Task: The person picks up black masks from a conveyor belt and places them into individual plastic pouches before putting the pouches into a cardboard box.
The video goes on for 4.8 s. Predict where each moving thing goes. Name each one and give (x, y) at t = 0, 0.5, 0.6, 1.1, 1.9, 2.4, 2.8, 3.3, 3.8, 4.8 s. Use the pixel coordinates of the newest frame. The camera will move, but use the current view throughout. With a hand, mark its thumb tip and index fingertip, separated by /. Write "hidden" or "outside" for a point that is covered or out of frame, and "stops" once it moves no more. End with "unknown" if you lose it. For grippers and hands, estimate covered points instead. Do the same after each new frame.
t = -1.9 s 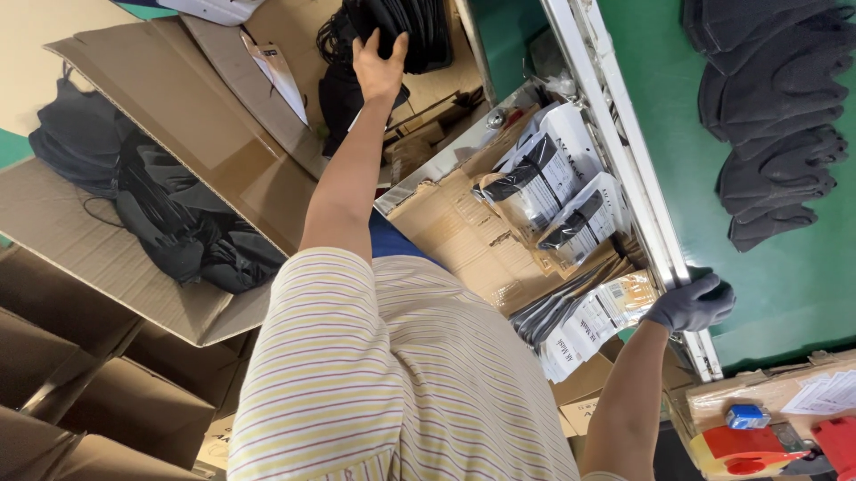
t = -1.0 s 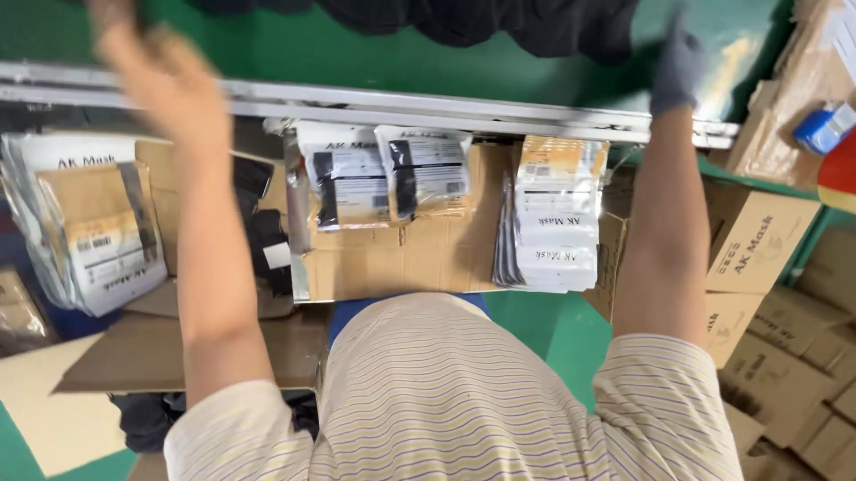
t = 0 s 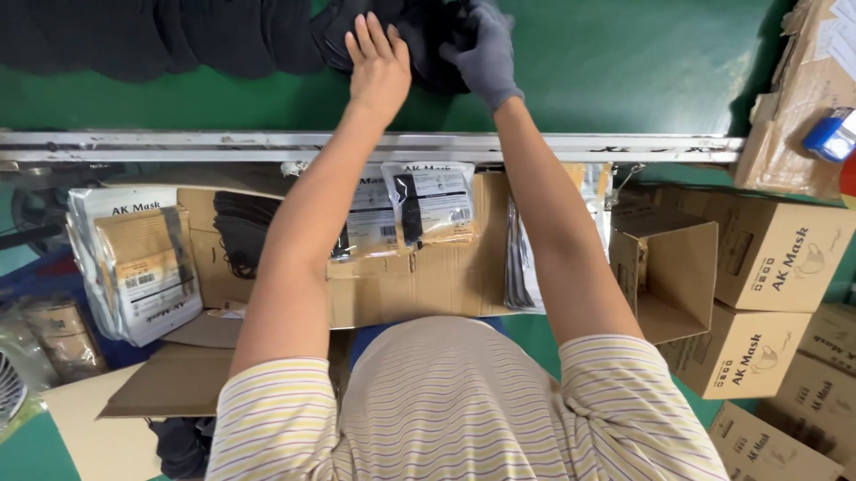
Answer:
stack of black masks: (444, 43) (555, 148) (587, 175) (564, 223) (603, 202) (595, 249) (628, 222) (598, 266) hidden hidden
AK Mask plastic pouch: (586, 207) (586, 207) (586, 207) (586, 207) (549, 211) (542, 210) (561, 210) (547, 283) (526, 289) (425, 196)
left hand: (393, 57)/(386, 25) (568, 202)/(546, 145) (589, 236)/(573, 173) (547, 244)/(578, 192) (552, 255)/(553, 249) (580, 242)/(579, 237) (595, 256)/(599, 233) (609, 282)/(609, 263) (543, 240)/(542, 232) (260, 219)/(247, 230)
right hand: (445, 50)/(466, 15) (575, 215)/(626, 146) (583, 212)/(615, 179) (567, 253)/(593, 193) (610, 235)/(616, 206) (604, 260)/(597, 249) (605, 249)/(595, 243) (574, 291)/(559, 276) (545, 260)/(543, 247) (607, 96)/(632, 100)

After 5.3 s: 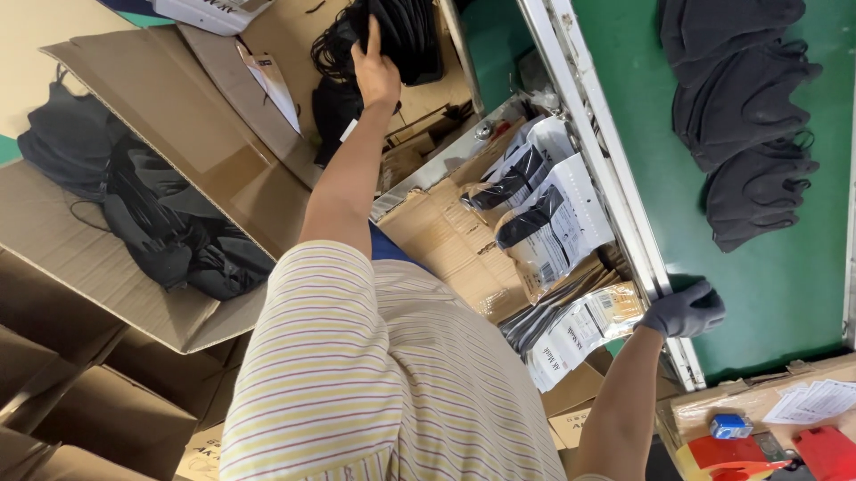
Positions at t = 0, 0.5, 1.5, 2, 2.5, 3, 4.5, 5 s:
stack of black masks: (757, 194) (757, 194) (757, 194) (762, 207) (700, 132) (717, 301) (636, 324) (582, 348)
small bunch of black masks: (374, 29) (374, 31) outside (700, 50) (691, 56) hidden hidden hidden
AK Mask plastic pouch: (588, 327) (588, 327) (588, 327) (588, 327) (588, 327) (588, 327) (601, 297) (623, 303)
left hand: (383, 54)/(365, 18) (395, 44)/(367, 34) outside (670, 98)/(722, 64) (678, 96)/(716, 74) (696, 351)/(730, 308) (559, 308)/(562, 302) (605, 323)/(603, 319)
right hand: (711, 282)/(711, 295) (708, 274)/(709, 288) (753, 282)/(764, 296) (787, 218)/(800, 218) (714, 157)/(760, 165) (712, 354)/(770, 350) (626, 348)/(655, 336) (597, 373)/(604, 353)

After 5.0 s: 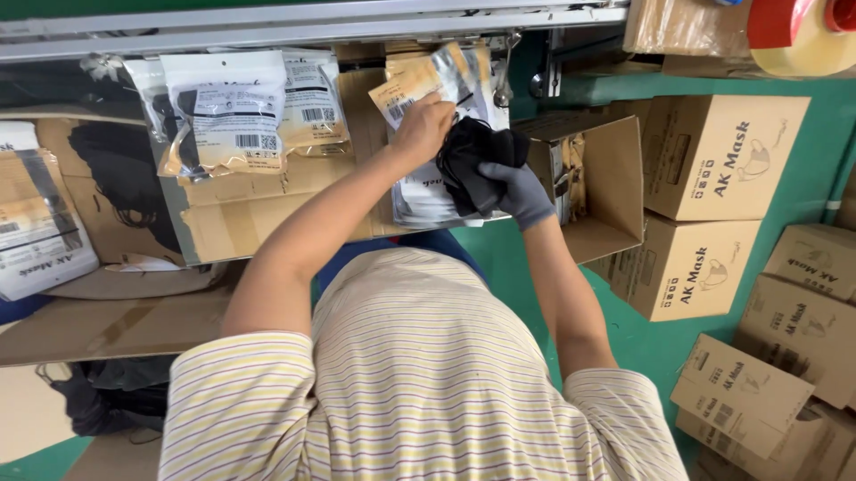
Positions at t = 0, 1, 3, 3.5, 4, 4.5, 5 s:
stack of black masks: (479, 163) (493, 150) hidden hidden hidden hidden hidden
AK Mask plastic pouch: (421, 94) (404, 149) (250, 80) stops
stack of black masks: hidden hidden outside outside outside outside (403, 48)
left hand: (454, 123)/(453, 123) (477, 167)/(478, 136) outside outside outside outside (377, 73)/outside
right hand: (485, 168)/(481, 145) (463, 195)/(453, 177) (427, 80)/(449, 63) outside outside outside (413, 85)/(424, 31)

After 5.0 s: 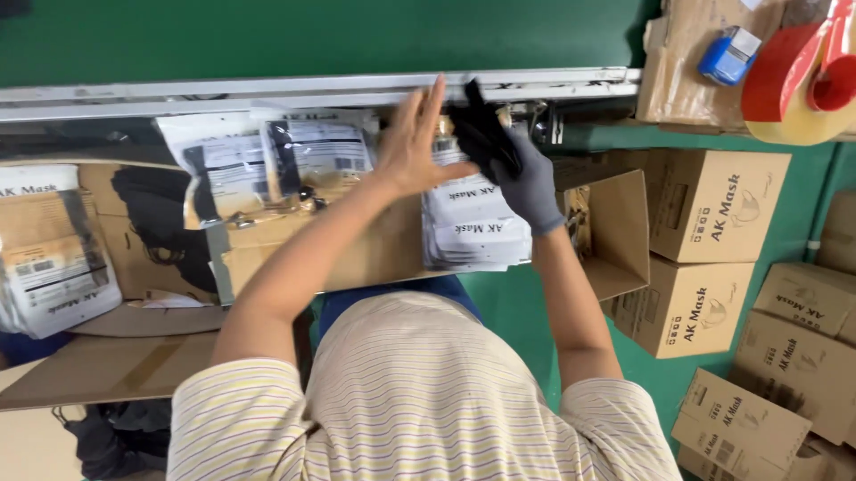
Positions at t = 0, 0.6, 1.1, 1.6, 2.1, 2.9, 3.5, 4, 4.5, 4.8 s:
stack of black masks: (481, 134) (478, 161) (532, 146) (544, 145) (516, 207) (499, 246) hidden hidden hidden hidden
AK Mask plastic pouch: (471, 198) (471, 198) (472, 169) (474, 169) (453, 148) (454, 267) (446, 239) (270, 144) stops
left hand: (469, 162)/(434, 74) (460, 191)/(479, 110) (473, 201)/(475, 190) (477, 211)/(479, 203) (491, 174)/(490, 174) (506, 235)/(501, 222) (441, 189)/(422, 193) (273, 150)/(193, 122) (161, 203)/(159, 216) (177, 194)/(164, 216)
right hand: (487, 164)/(503, 123) (466, 192)/(482, 130) (526, 171)/(539, 135) (547, 173)/(548, 131) (516, 209)/(509, 198) (476, 265)/(466, 237) (443, 208)/(442, 204) (351, 180)/(351, 127) (437, 69)/(454, 46) (448, 57)/(483, 47)

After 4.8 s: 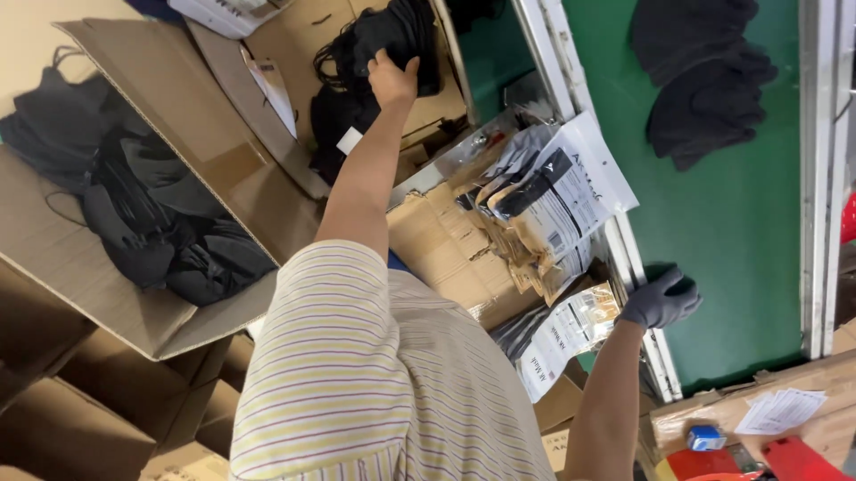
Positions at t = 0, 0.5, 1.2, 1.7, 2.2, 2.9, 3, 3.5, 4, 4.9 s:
stack of black masks: (709, 107) (709, 107) (709, 107) (709, 107) (709, 107) outside (834, 103) (797, 172) (756, 391) (647, 380)
left hand: (418, 57)/(380, 47) (406, 64)/(381, 48) (420, 39)/(381, 28) (397, 51)/(367, 36) (369, 36)/outside (656, 52)/outside (652, 45)/outside (694, 35)/(727, 11) (678, 380)/(715, 329) (599, 332)/(656, 335)
right hand: (682, 269)/(695, 282) (694, 265)/(704, 279) (693, 264)/(704, 277) (689, 258)/(697, 268) (712, 267)/(724, 280) (793, 152)/(805, 154) (761, 116)/(783, 117) (726, 152)/(741, 155) (651, 350)/(706, 361) (615, 353)/(646, 344)

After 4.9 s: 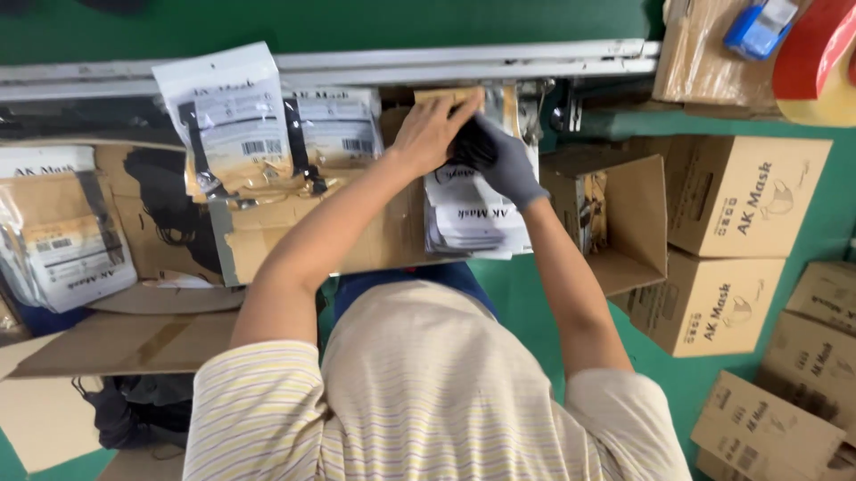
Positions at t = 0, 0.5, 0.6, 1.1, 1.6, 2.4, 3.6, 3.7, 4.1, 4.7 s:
stack of black masks: (471, 142) (496, 130) (496, 133) (526, 148) (496, 198) (499, 200) hidden hidden hidden hidden
AK Mask plastic pouch: (468, 180) (450, 137) (450, 139) (452, 137) (435, 147) (432, 197) (343, 159) (364, 178) (333, 111) (331, 127)
left hand: (444, 154)/(474, 94) (459, 190)/(459, 188) (461, 186)/(461, 185) (467, 187)/(471, 181) (478, 175)/(481, 168) (487, 198)/(490, 165) (290, 123)/(286, 125) (320, 138)/(314, 139) (263, 79)/(256, 76) (212, 119)/(186, 104)
right hand: (475, 150)/(480, 111) (485, 169)/(492, 131) (482, 167)/(490, 131) (525, 172)/(533, 132) (498, 187)/(496, 174) (476, 217)/(470, 196) (316, 152)/(322, 113) (322, 156)/(318, 131) (380, 142)/(385, 126) (319, 199)/(276, 135)

